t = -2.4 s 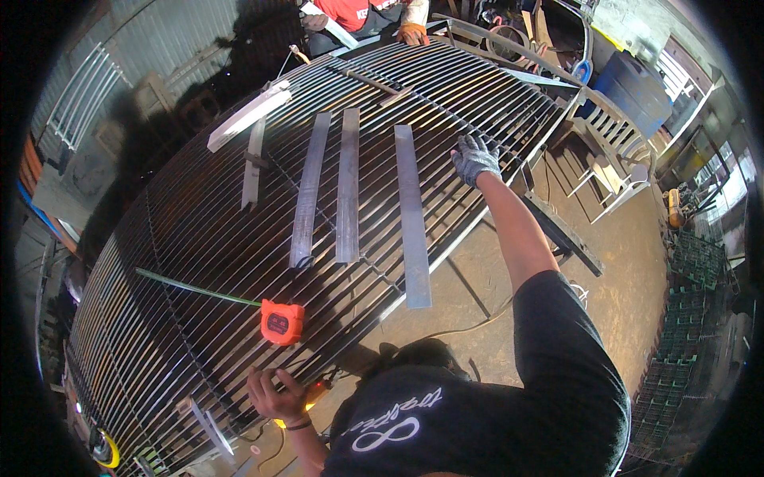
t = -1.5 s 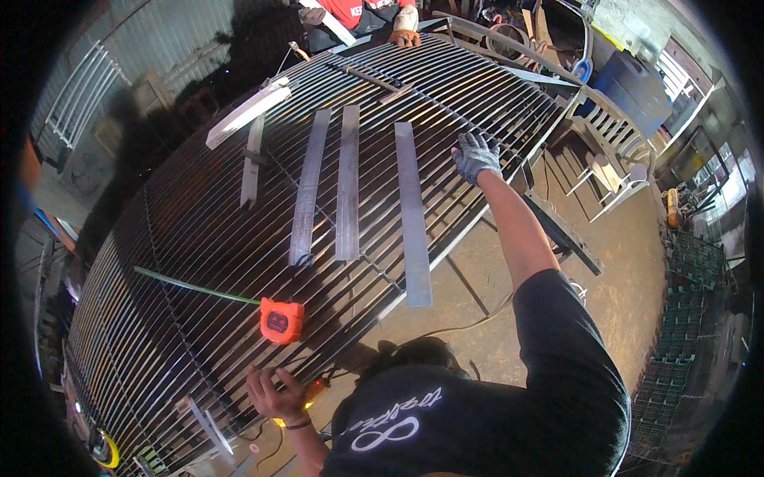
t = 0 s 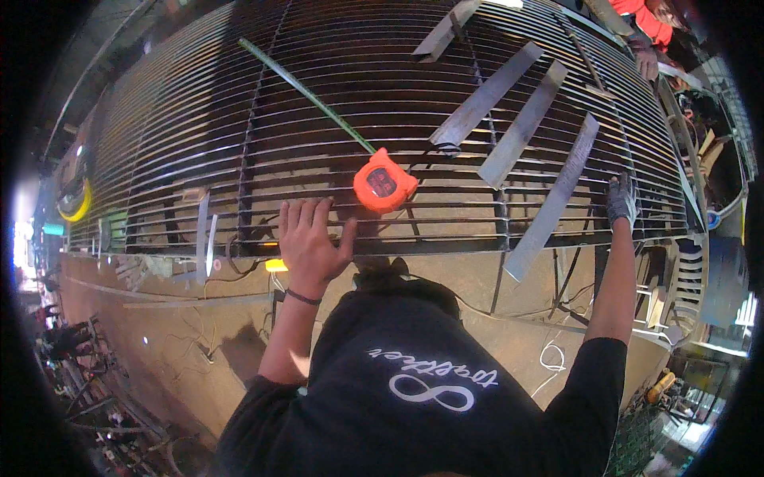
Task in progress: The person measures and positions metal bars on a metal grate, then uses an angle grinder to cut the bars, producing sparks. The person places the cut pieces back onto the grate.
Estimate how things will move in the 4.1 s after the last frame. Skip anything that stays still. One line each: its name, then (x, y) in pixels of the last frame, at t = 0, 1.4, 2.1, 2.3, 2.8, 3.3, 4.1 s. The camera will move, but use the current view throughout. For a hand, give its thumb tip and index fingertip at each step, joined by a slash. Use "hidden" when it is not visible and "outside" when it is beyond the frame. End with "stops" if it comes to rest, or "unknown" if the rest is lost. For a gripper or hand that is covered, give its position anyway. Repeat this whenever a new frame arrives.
left hand: (349, 220)/(327, 201) (328, 218)/(322, 195) (327, 218)/(322, 206) (327, 218)/(322, 206) (326, 219)/(320, 207) (321, 217)/(316, 205) (281, 200)/(268, 182)

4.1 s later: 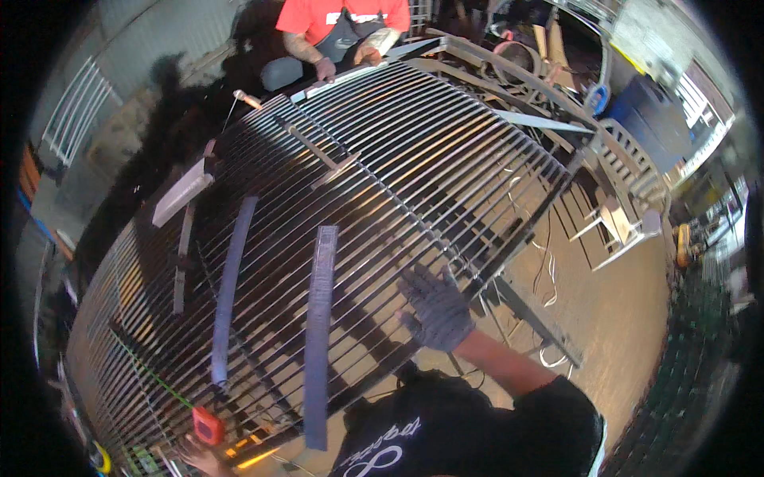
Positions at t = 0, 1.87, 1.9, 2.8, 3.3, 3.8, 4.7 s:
left hand: (197, 437)/(180, 432) (184, 441)/(177, 453) (184, 441)/(177, 454) (179, 448)/(179, 453) (182, 447)/(180, 454) (181, 446)/(179, 449) (181, 443)/(184, 447)
right hand: (402, 311)/(402, 281) (402, 325)/(404, 311) (402, 325)/(404, 311) (401, 324)/(404, 308) (403, 325)/(405, 312) (403, 320)/(405, 306) (402, 318)/(407, 303)

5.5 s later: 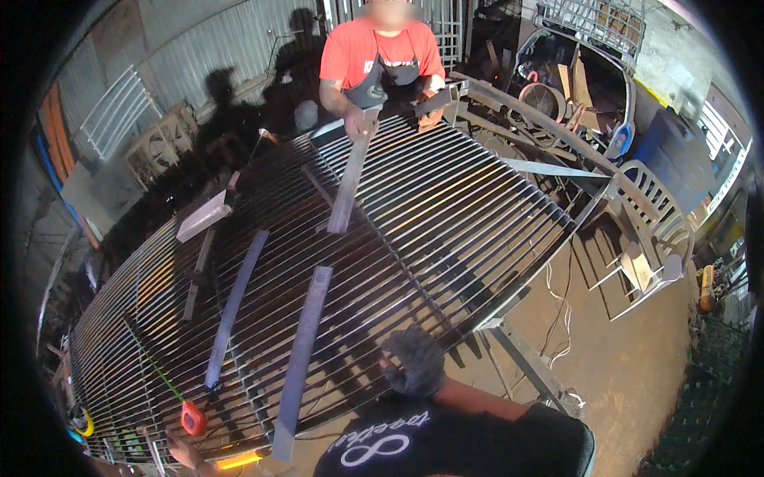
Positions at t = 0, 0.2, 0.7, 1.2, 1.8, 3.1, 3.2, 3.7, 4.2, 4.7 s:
flat steel bar: (353, 171) (353, 171) (353, 171) (388, 262) (382, 247) (418, 310) (423, 316) (422, 325) (415, 327) (409, 329)
left hand: (166, 429)/(167, 432) (166, 428)/(167, 432) (174, 415)/(171, 416) (169, 426)/(169, 428) (173, 431)/(161, 421) (161, 422)/(162, 429) stops
right hand: (384, 358)/(388, 343) (400, 349)/(399, 340) (400, 231)/(410, 230) (383, 247)/(404, 225) (371, 232)/(397, 229) (411, 296)/(394, 302) (413, 307)/(395, 312) stops

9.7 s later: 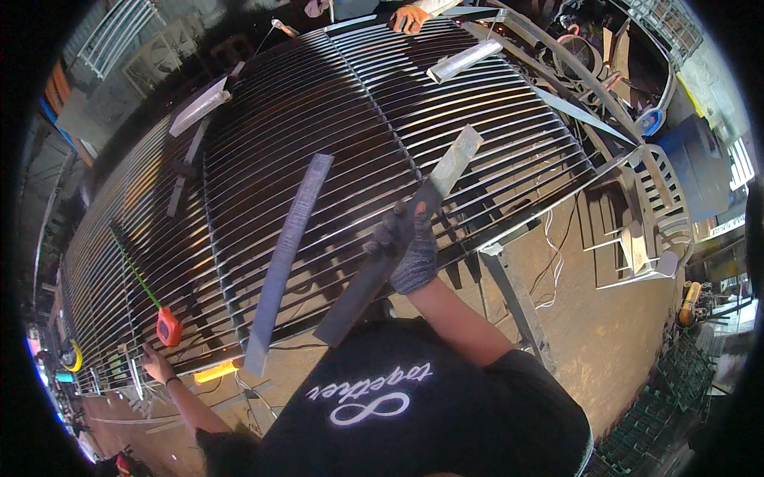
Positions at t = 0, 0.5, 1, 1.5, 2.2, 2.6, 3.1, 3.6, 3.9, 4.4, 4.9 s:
flat steel bar: (405, 233) (398, 231) (139, 443) outside outside outside outside outside outside outside outside
left hand: (142, 341)/(148, 350) (142, 347)/(145, 343) (162, 414)/(134, 380) outside/(217, 476) (334, 472)/(344, 471) outside outside outside outside outside outside
right hand: (425, 204)/(399, 208) (427, 205)/(401, 208) (205, 335)/(190, 342) outside (215, 408)/(219, 402) (221, 459)/(222, 454) outside/(257, 475) outside outside outside outside

